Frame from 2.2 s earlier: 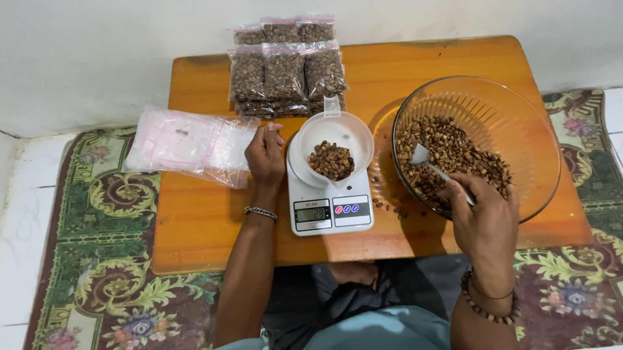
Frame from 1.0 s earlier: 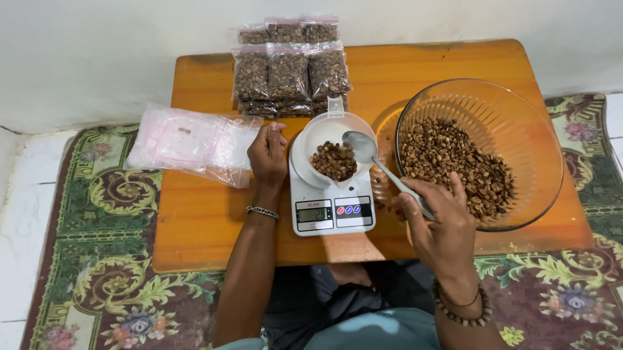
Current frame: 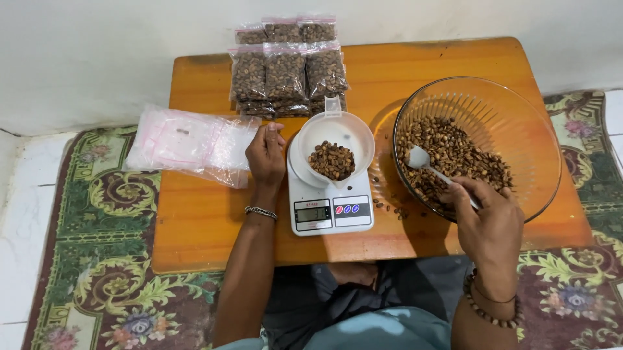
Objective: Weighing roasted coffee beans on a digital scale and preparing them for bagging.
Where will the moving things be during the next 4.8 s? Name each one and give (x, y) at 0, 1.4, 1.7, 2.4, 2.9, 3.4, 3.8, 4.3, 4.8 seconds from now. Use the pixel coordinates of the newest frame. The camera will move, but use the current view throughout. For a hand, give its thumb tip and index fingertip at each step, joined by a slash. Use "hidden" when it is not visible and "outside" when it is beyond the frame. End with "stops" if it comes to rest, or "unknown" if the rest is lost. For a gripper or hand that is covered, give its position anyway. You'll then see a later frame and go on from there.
metal spoon: (436, 173) (457, 151) (438, 164) (420, 157) (405, 155) (485, 169) (449, 186) (443, 170) (444, 172)
right hand: (456, 185)/(455, 183) (466, 168)/(471, 163) (450, 178)/(452, 171) (444, 182)/(443, 166) (428, 183)/(427, 171) (504, 180)/(499, 182) (464, 194)/(451, 195) (466, 191)/(455, 189) (467, 190)/(460, 182)

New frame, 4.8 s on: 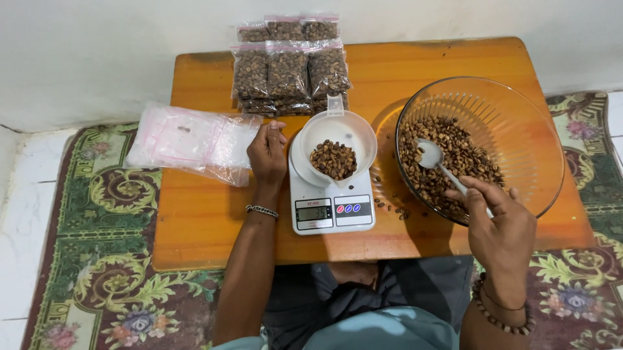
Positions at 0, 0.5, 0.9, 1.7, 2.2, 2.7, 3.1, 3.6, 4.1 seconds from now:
metal spoon: (447, 172) (445, 173) (450, 169) (450, 168) (438, 151) (451, 164) (445, 162) stops
small zip-lock bag: hidden hidden hidden hidden hidden (244, 149) (241, 149) (233, 151) (263, 206)
left hand: (273, 126)/(285, 127) (273, 126)/(285, 127) (273, 126)/(285, 127) (272, 126)/(285, 127) (272, 127)/(284, 125) (246, 151)/(245, 146) (260, 163)/(259, 163) (228, 152)/(228, 150) (238, 215)/(251, 194)
right hand: (470, 190)/(463, 182) (471, 187)/(462, 182) (484, 190)/(472, 178) (488, 187)/(473, 178) (464, 178)/(459, 164) (457, 181)/(459, 172) (448, 181)/(457, 175) (449, 181)/(458, 174) (360, 244)/(349, 229)

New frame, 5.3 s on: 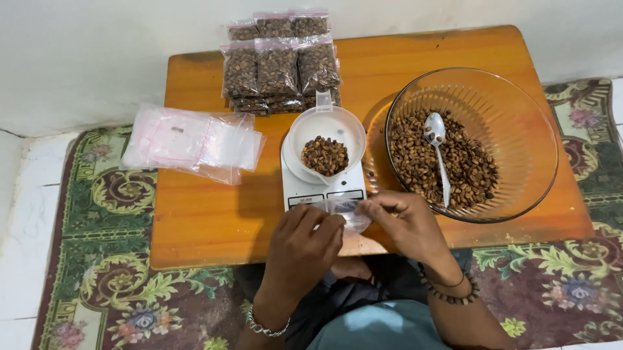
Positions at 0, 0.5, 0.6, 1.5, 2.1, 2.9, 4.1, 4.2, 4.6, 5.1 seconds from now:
clear plastic measuring cup: (327, 141) (327, 141) (324, 140) (335, 152) (341, 150) (346, 150) (347, 153) (346, 153) (337, 158) (336, 171)
small zip-lock bag: (348, 214) (340, 237) (340, 237) (338, 223) (342, 222) (346, 219) (342, 209) (342, 209) (339, 211) (330, 210)
left hand: (339, 226)/(338, 221) (329, 230)/(327, 229) (329, 230)/(327, 229) (325, 218)/(323, 214) (328, 216)/(326, 212) (332, 218)/(329, 212) (333, 219)/(331, 214) (333, 219)/(331, 214) (332, 218)/(330, 215) (327, 222)/(319, 206)
right hand: (364, 211)/(356, 213) (354, 161)/(372, 133) (350, 149)/(361, 135) (376, 171)/(382, 191) (384, 177)/(385, 182) (389, 181)/(390, 189) (388, 187)/(390, 188) (385, 188)/(389, 190) (378, 191)/(385, 199) (372, 205)/(382, 200)

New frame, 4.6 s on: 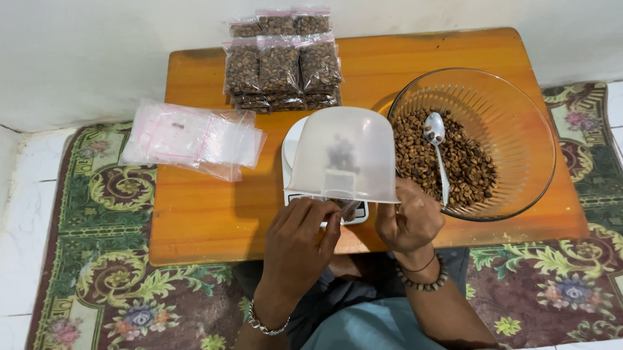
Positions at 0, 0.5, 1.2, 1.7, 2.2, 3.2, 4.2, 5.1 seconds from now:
clear plastic measuring cup: (344, 156) (342, 168) (355, 122) (330, 139) stops
small zip-lock bag: (344, 209) (335, 207) (322, 205) (313, 207) (324, 212) (343, 216) (349, 227) (348, 244)
left hand: (337, 215)/(335, 212) (331, 219)/(323, 203) (319, 225)/(320, 221) (313, 228)/(311, 225) (320, 226)/(313, 215) (337, 231)/(317, 184) (345, 231)/(336, 207) (346, 233)/(343, 223)
right hand: (383, 190)/(389, 198) (377, 203)/(385, 199) (382, 149)/(396, 150) (354, 156)/(375, 118) (348, 218)/(343, 207) (375, 207)/(371, 201) (361, 222)/(359, 217) (361, 233)/(359, 225)

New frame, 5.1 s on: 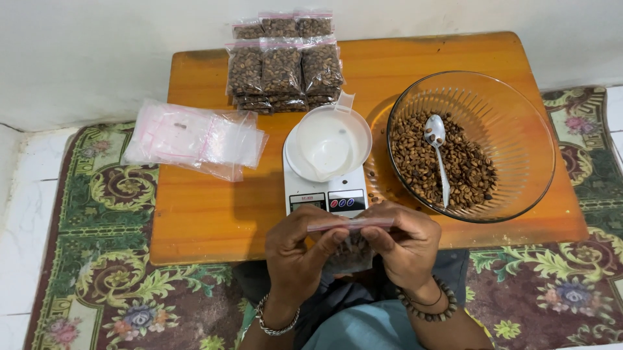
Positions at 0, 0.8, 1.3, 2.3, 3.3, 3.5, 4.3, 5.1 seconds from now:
small zip-lock bag: (349, 245) (349, 241) (352, 241) (351, 244) (362, 249) (363, 250) (327, 209) (229, 8)
left hand: (347, 234)/(344, 224) (345, 230)/(344, 225) (351, 231)/(347, 226) (355, 236)/(349, 229) (352, 251)/(349, 239) (349, 247)/(344, 238) (331, 245)/(324, 213) (231, 17)/(223, 7)
right hand: (362, 234)/(360, 226) (362, 230)/(360, 226) (365, 231)/(362, 225) (369, 229)/(362, 228) (386, 239)/(378, 231) (395, 235)/(383, 230) (440, 212)/(436, 182) (444, 178)/(453, 167)

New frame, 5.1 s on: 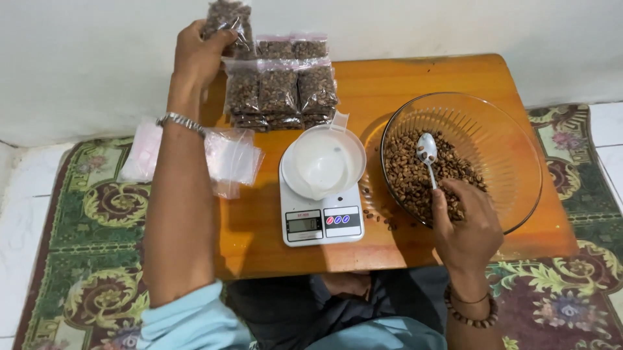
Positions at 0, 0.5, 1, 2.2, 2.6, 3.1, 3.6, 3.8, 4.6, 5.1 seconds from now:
metal spoon: (430, 171) (430, 171) (430, 171) (432, 174) (439, 170) (441, 178) (438, 172) (402, 171) (402, 164) (430, 185)
small zip-lock bag: (230, 27) (243, 47) (246, 42) (242, 51) stops
left hand: (232, 35)/(223, 25) (260, 63)/(244, 47) (257, 53)/(256, 37) (230, 141)/(239, 130) (249, 140)/(258, 138) (260, 140)/(267, 142) (277, 145)/(279, 147) (278, 146)/(280, 146) (280, 145)/(282, 147) (280, 145)/(280, 138)
right hand: (439, 192)/(447, 182) (437, 190)/(444, 180) (437, 191)/(444, 181) (433, 200)/(443, 195) (449, 196)/(454, 181) (453, 195)/(455, 185) (458, 198)/(460, 184) (422, 199)/(420, 179) (420, 191)/(417, 172) (439, 204)/(442, 190)

